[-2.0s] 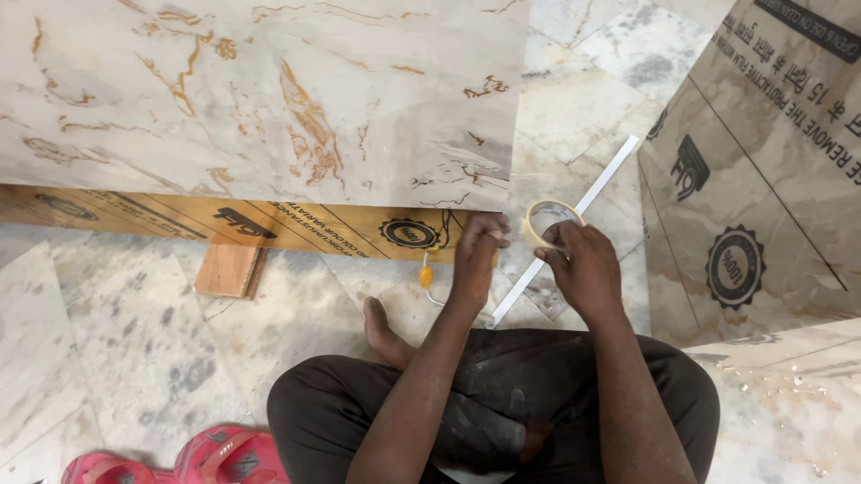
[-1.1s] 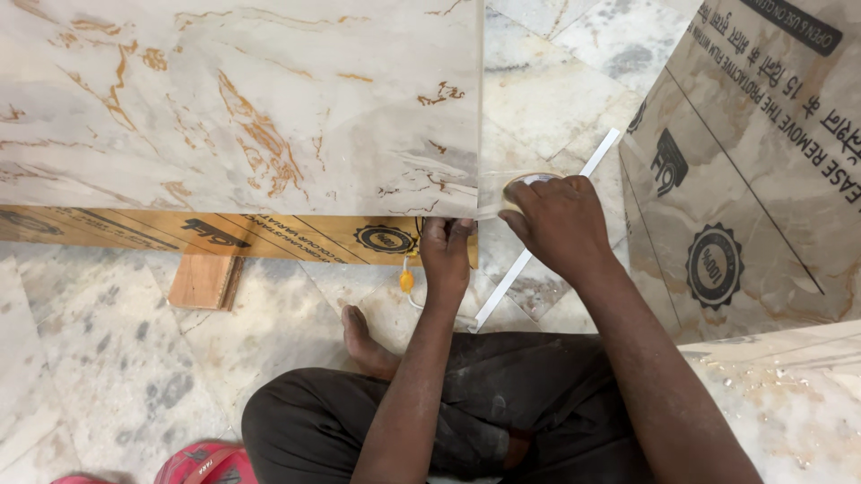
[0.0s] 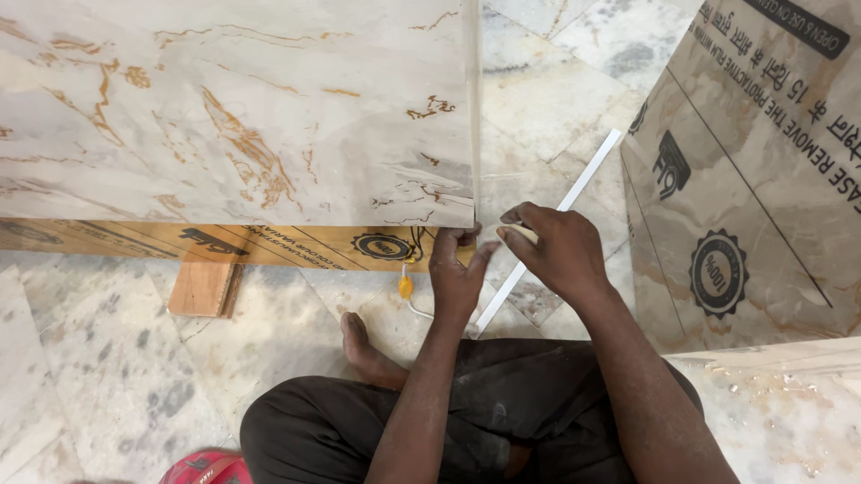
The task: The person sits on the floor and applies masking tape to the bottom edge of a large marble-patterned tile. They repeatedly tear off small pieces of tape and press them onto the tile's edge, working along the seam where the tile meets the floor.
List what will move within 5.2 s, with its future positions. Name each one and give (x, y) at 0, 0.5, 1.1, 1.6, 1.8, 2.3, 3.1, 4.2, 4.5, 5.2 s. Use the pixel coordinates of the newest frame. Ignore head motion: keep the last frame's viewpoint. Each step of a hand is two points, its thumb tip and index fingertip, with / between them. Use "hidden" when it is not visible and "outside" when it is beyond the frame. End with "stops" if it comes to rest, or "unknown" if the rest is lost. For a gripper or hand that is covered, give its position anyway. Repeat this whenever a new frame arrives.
roll of masking tape: (519, 233) (513, 231) (513, 194) (514, 190) (513, 188) (519, 174) (509, 149) (500, 164) (500, 162) (509, 173)
left hand: (496, 243)/(474, 228) (466, 226)/(461, 231) (449, 216)/(442, 211) (446, 217)/(442, 212) (447, 218)/(442, 214) (452, 212)/(441, 217) (449, 216)/(438, 217) (488, 251)/(478, 214) (482, 253)/(478, 220) (501, 288)/(497, 255)
right hand: (503, 234)/(510, 220) (496, 235)/(503, 218) (482, 216)/(494, 200) (484, 209)/(496, 195) (483, 209)/(496, 195) (498, 218)/(496, 187) (482, 179)/(496, 154) (496, 169)/(488, 162) (497, 173)/(487, 163) (502, 164)/(515, 165)

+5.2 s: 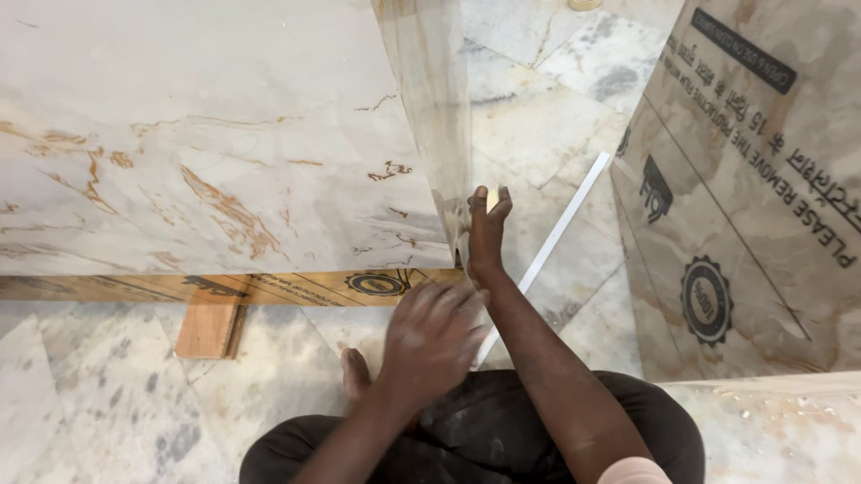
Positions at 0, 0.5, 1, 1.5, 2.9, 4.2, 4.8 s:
roll of masking tape: (492, 202) (485, 227) (515, 240) (485, 295) (492, 240) (494, 210) (475, 224)
left hand: (479, 330)/(474, 297) (439, 318)/(442, 311) (448, 314)/(455, 310) (461, 311)/(449, 294) (442, 264)/(429, 255) (433, 262)/(412, 262) (470, 239)/(407, 269)
right hand: (484, 195)/(499, 192) (476, 220)/(493, 216) (500, 239)/(521, 230) (487, 298)/(475, 280) (473, 274)/(478, 248) (476, 235)/(482, 210) (467, 226)/(469, 219)

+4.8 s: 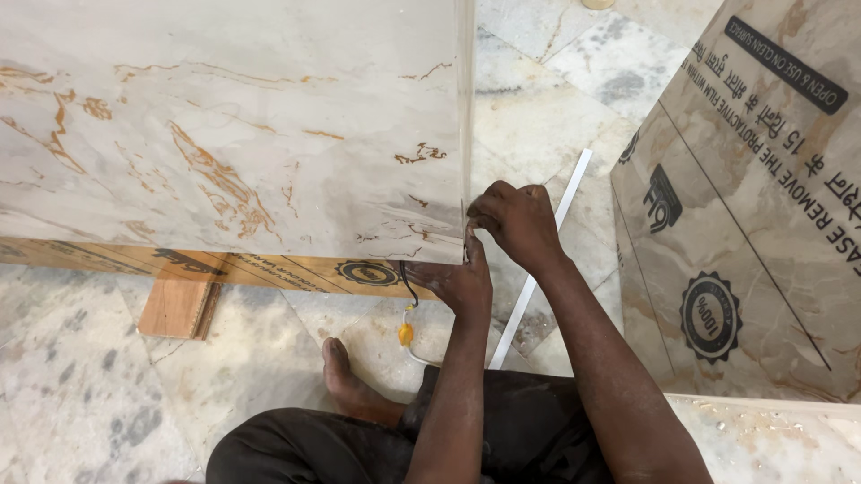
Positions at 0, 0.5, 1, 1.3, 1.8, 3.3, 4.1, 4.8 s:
roll of masking tape: (482, 219) (492, 246) (488, 220) (489, 224) (495, 278) (498, 253) (499, 235) (481, 235)
left hand: (472, 235)/(404, 261) (475, 230)/(411, 251) (458, 264)/(407, 251) (444, 260)/(396, 249) (461, 286)/(451, 276) (441, 265)/(434, 271) (434, 263)/(409, 271) (471, 244)/(406, 258)
right hand: (473, 220)/(475, 214) (489, 207)/(492, 218) (470, 218)/(486, 204) (474, 218)/(491, 214) (490, 294)/(487, 262) (477, 275)/(482, 248) (490, 257)/(486, 232) (476, 235)/(477, 228)

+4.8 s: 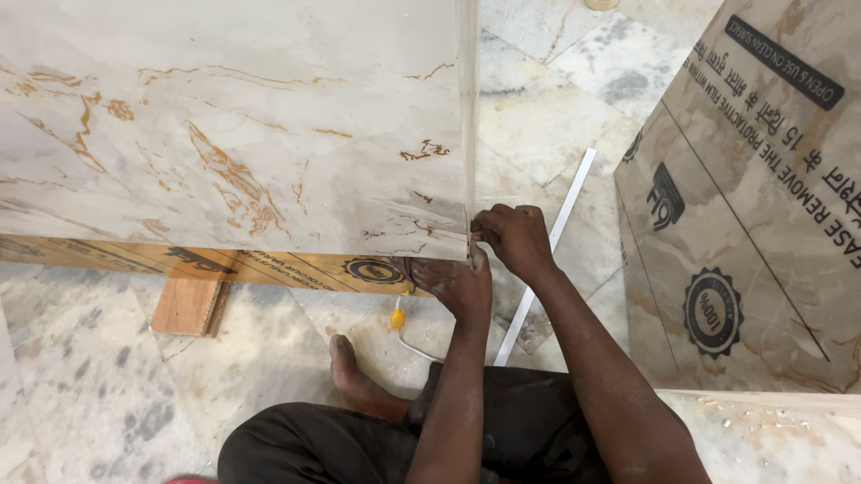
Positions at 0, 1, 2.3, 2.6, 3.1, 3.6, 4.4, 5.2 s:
roll of masking tape: (482, 234) (487, 236) (488, 322) (483, 316) (509, 277) (502, 266) (501, 256) (502, 246)
left hand: (472, 244)/(409, 257) (469, 278)/(412, 259) (480, 308)/(477, 297) (475, 304)/(473, 303) (462, 288)/(454, 291) (446, 277)/(440, 279) (444, 273)/(423, 282) (441, 268)/(380, 255)
right hand: (477, 234)/(478, 227) (471, 244)/(489, 222) (483, 330)/(472, 306) (483, 333)/(476, 297) (486, 302)/(494, 273) (476, 286)/(486, 263) (477, 275)/(486, 253) (486, 264)/(488, 242)

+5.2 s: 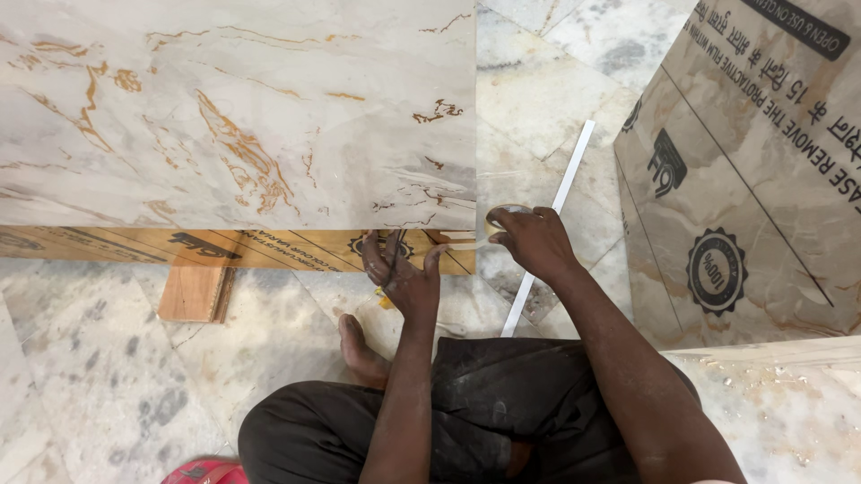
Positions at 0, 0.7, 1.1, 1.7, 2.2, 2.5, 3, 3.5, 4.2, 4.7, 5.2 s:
roll of masking tape: (507, 221) (489, 224) (489, 226) (494, 220) (501, 224) (491, 230) (500, 255) (480, 306) (490, 278) (502, 254) (502, 252)
left hand: (448, 244)/(388, 232) (481, 237)/(416, 234) (478, 236)/(415, 239) (476, 226)/(411, 243) (484, 240)/(414, 239) (469, 260)/(414, 249) (423, 256)/(416, 253) (475, 297)/(473, 290) (459, 277)/(454, 277) (446, 268)/(443, 268) (447, 265)/(443, 266)
right hand: (492, 238)/(493, 218) (486, 226)/(488, 216) (488, 228)/(482, 220) (483, 216)/(487, 219) (484, 225)/(506, 210) (478, 226)/(494, 220) (496, 266)/(504, 235) (477, 314)/(472, 288) (483, 298)/(491, 269) (476, 275)/(492, 258) (476, 268)/(494, 252)

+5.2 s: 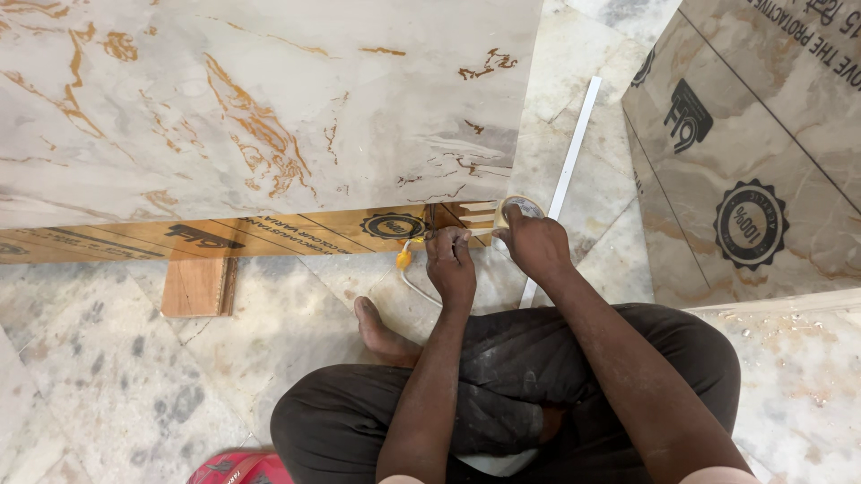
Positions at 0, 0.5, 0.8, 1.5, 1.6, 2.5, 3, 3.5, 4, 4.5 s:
roll of masking tape: (521, 215) (520, 216) (516, 218) (511, 218) (511, 217) (522, 207) (504, 201) (504, 209) (509, 194) (506, 198)
left hand: (465, 233)/(461, 234) (467, 230)/(457, 237) (483, 238)/(456, 237) (463, 238)/(434, 243) (485, 243)/(440, 244) (486, 233)/(469, 247) (506, 235)/(429, 234) (493, 216)/(433, 240) (492, 216)/(439, 244) (505, 239)/(433, 238)
right hand: (494, 235)/(512, 216) (494, 230)/(512, 214) (497, 227)/(512, 209) (502, 228)/(507, 210) (502, 228)/(508, 210) (514, 223)/(512, 206) (498, 208)/(504, 191) (504, 203)/(496, 194) (514, 185)/(512, 182) (488, 217)/(503, 180)

